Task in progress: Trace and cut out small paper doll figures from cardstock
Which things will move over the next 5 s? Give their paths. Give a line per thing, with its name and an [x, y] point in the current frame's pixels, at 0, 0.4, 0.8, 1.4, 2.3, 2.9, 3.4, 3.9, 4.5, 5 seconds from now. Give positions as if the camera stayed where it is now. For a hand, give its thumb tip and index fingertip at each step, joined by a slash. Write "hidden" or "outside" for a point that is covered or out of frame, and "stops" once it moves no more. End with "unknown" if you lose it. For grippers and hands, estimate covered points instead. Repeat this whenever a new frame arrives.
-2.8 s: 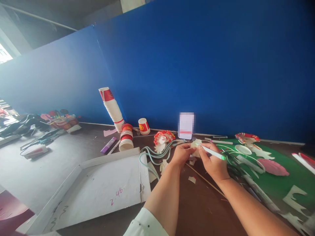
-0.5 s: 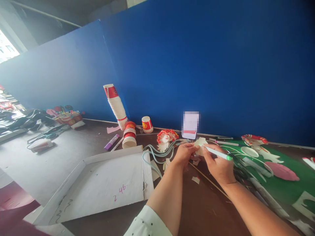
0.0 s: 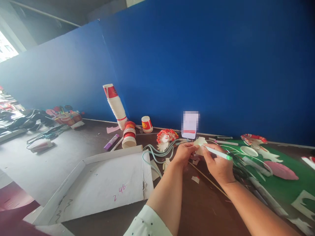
white marker with green end: [218, 153] [217, 153] [216, 153] [220, 152] [250, 147] [267, 167] stops
white cardstock doll cutout: [200, 144] [201, 144] [200, 144] [200, 145] [200, 145] [201, 145] [197, 142] [191, 137] [193, 139] [193, 140]
black-handled scissors: [240, 174] [240, 174] [240, 174] [240, 174] [240, 174] [240, 172] [236, 163] [219, 150] [213, 152] [212, 153]
left hand: [203, 145]/[198, 149] [203, 145]/[200, 149] [202, 146]/[200, 149] [203, 145]/[199, 149] [201, 145]/[198, 148] [202, 146]/[198, 148] [199, 144]/[195, 146] [192, 138]/[189, 141] [195, 139]/[191, 141] [196, 139]/[191, 141]
right hand: [203, 147]/[204, 145] [203, 147]/[203, 145] [203, 147]/[203, 145] [204, 146]/[205, 144] [230, 143]/[235, 150] [237, 173]/[232, 169] [227, 160]/[221, 153] [206, 154]/[201, 150] [206, 155]/[199, 154] [206, 156]/[199, 156]

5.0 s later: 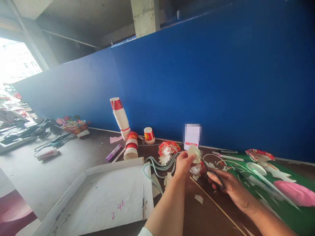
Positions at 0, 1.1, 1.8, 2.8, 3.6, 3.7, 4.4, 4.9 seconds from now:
left hand: [197, 153]/[193, 155] [198, 154]/[193, 155] [198, 154]/[193, 154] [200, 155]/[196, 156] [201, 156]/[197, 156] stops

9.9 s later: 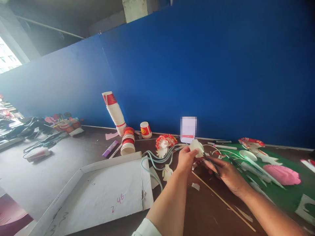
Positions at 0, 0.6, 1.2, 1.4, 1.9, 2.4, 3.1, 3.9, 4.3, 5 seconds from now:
white cardstock doll cutout: [197, 148] [197, 148] [197, 148] [197, 148] [198, 149] [198, 149] [196, 147] [197, 147] [205, 153] [207, 155]
black-handled scissors: [209, 161] [208, 160] [208, 160] [208, 160] [209, 160] [209, 159] [208, 158] [214, 151] [218, 150] [221, 150]
left hand: [201, 148]/[198, 148] [201, 148]/[198, 148] [200, 148]/[198, 148] [201, 148]/[198, 149] [202, 149]/[199, 149] [201, 149]/[199, 149] [199, 148]/[198, 149] [200, 147]/[199, 145] [209, 154]/[207, 152] [211, 156]/[209, 155]
right hand: [205, 161]/[199, 159] [206, 161]/[200, 159] [205, 162]/[199, 159] [206, 161]/[199, 158] [205, 160]/[200, 159] [206, 161]/[200, 159] [207, 159]/[202, 161] [208, 159]/[205, 150] [212, 157]/[212, 146] [214, 156]/[213, 146]

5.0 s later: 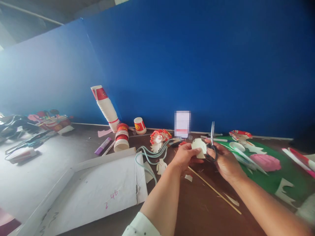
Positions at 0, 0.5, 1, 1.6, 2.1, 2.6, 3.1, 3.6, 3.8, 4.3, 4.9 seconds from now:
white cardstock doll cutout: [199, 147] [200, 149] [198, 152] [198, 153] [197, 147] [196, 150] [203, 147] [193, 137] [189, 134] [193, 135] [195, 137]
black-handled scissors: [212, 142] [212, 142] [210, 142] [212, 144] [217, 143] [209, 143] [218, 143] [208, 145] [202, 151] [198, 154] [198, 153]
left hand: [203, 148]/[201, 147] [204, 149]/[201, 149] [201, 147]/[199, 147] [204, 148]/[200, 150] [199, 141]/[197, 145] [202, 145]/[197, 149] [201, 148]/[197, 149] [190, 139]/[187, 142] [188, 136]/[184, 140] [191, 137]/[188, 141] [192, 139]/[190, 141]
right hand: [205, 148]/[205, 139] [206, 150]/[205, 141] [203, 151]/[203, 141] [203, 152]/[204, 141] [205, 148]/[209, 142] [200, 149]/[203, 143] [207, 146]/[210, 141] [202, 148]/[201, 147] [198, 156]/[195, 151] [194, 160]/[189, 153] [195, 159]/[190, 153]

